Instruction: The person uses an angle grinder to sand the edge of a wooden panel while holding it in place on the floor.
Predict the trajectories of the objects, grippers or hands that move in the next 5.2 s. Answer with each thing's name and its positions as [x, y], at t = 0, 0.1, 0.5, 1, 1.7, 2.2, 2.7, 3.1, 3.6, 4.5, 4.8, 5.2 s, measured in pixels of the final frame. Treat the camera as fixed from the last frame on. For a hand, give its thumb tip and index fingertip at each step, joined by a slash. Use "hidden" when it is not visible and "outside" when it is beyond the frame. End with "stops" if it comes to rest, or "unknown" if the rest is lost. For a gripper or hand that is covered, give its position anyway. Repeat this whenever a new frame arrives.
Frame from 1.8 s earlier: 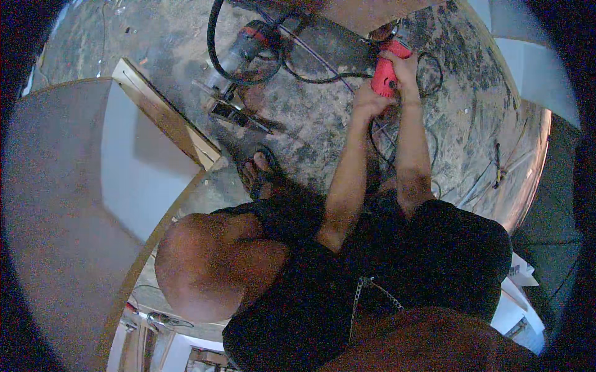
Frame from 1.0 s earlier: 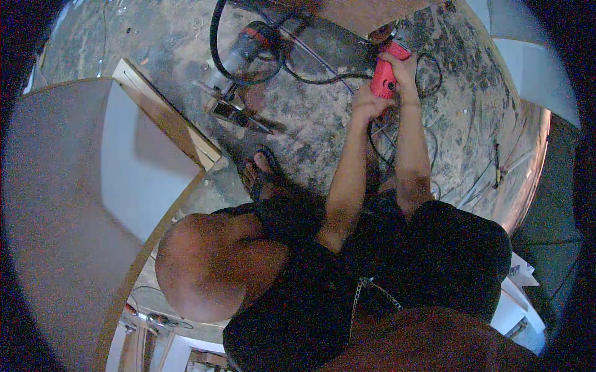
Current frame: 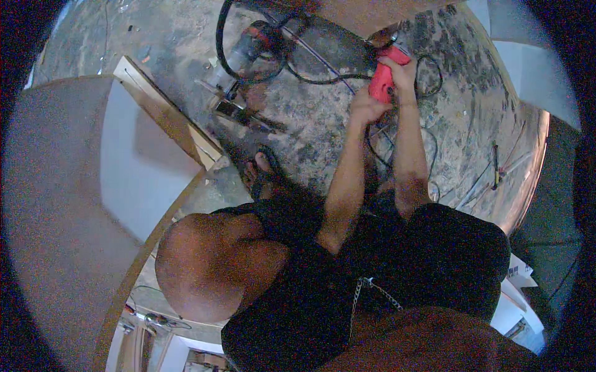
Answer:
red angle grinder: [386, 68] [391, 74] [388, 68] [390, 70] [389, 70] [390, 68] [389, 70] [406, 72] [395, 71] [388, 68] stops
left hand: [394, 109]/[378, 90] [403, 113]/[387, 96] [396, 109]/[380, 91] [398, 110]/[384, 92] [397, 110]/[380, 92] [396, 104]/[382, 89] [396, 110]/[383, 97] [410, 115]/[398, 93] [398, 116]/[385, 91] [390, 109]/[379, 89] [395, 110]/[382, 91] [396, 108]/[384, 92]
right hand: [382, 57]/[400, 49] [387, 63]/[408, 57] [384, 59]/[403, 52] [388, 61]/[408, 55] [383, 60]/[406, 52] [383, 58]/[407, 51] [385, 60]/[403, 52] [404, 62]/[422, 58] [391, 62]/[408, 55] [385, 57]/[400, 53] [386, 59]/[403, 53] [388, 57]/[408, 52]

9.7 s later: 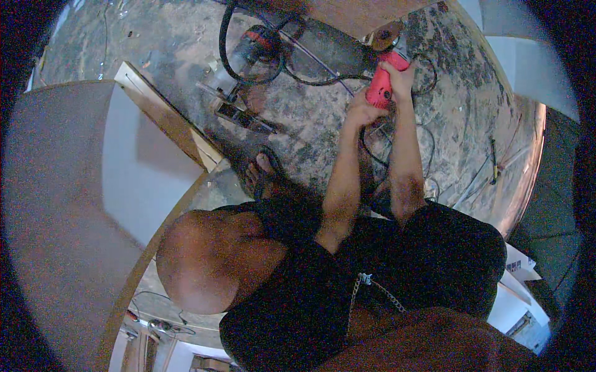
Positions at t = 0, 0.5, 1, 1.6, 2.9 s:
red angle grinder: [386, 71] [375, 70] [383, 74] [428, 90] [442, 87]
left hand: [387, 115]/[375, 93] [377, 111]/[369, 97] [383, 116]/[375, 98] [415, 123]/[417, 94] [437, 113]/[424, 93]
right hand: [382, 61]/[401, 55] [368, 62]/[391, 53] [377, 64]/[398, 59] [432, 78]/[427, 73] [437, 82]/[437, 79]

